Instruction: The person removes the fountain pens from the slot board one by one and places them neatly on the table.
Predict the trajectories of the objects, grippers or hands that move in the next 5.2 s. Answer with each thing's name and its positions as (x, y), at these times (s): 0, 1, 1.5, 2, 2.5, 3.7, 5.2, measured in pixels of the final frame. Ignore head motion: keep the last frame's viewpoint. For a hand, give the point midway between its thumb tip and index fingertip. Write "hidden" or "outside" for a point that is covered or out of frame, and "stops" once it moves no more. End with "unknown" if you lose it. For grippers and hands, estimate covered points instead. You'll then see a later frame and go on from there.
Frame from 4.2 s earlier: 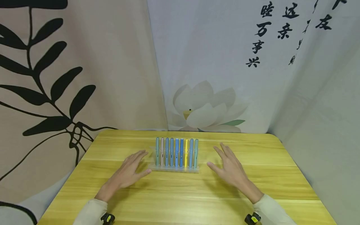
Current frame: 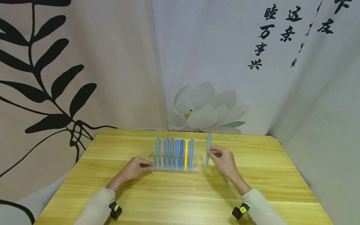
pale green fountain pen: (208, 150) (223, 158) (225, 163) (226, 165) (226, 166) stops
right hand: (204, 150) (219, 157) (221, 161) (223, 164) (222, 165) (218, 158) (191, 157)

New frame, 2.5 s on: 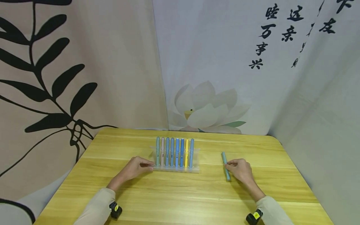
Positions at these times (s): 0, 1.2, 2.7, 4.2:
right hand: (223, 165) (219, 158) (192, 157) (187, 157)

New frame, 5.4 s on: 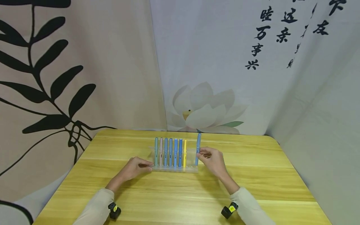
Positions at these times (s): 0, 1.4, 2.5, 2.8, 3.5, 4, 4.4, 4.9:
light blue fountain pen: (198, 149) (219, 152) (227, 163) (228, 164) (227, 163) stops
right hand: (194, 152) (215, 155) (225, 165) (225, 166) (225, 168) (224, 168) (221, 160) (207, 155)

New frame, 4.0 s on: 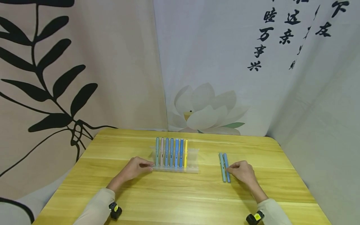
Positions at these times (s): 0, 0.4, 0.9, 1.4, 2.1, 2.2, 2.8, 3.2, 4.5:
yellow fountain pen: (186, 154) (186, 154) (186, 154) (186, 154) (186, 154) (186, 154) (186, 154) (187, 153) (202, 153)
right hand: (225, 169) (222, 161) (208, 156) (194, 157) (183, 156) (183, 156) (182, 157) (183, 155) (198, 155)

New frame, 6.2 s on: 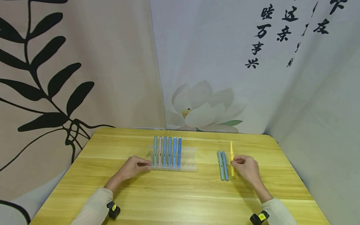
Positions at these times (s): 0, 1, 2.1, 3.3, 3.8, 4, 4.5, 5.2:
yellow fountain pen: (232, 159) (231, 165) stops
right hand: (229, 161) (228, 167) (224, 158) (187, 156) (178, 156) stops

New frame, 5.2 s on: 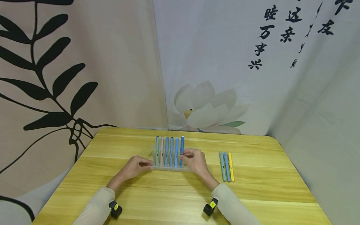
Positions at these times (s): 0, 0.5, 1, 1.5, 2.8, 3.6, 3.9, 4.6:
deep blue fountain pen: (182, 151) (185, 150) (191, 150) (201, 150) (231, 153) (239, 162) (238, 165) (236, 167)
right hand: (177, 154) (180, 152) (186, 153) (197, 153) (226, 156) (235, 164) (234, 167) (233, 168)

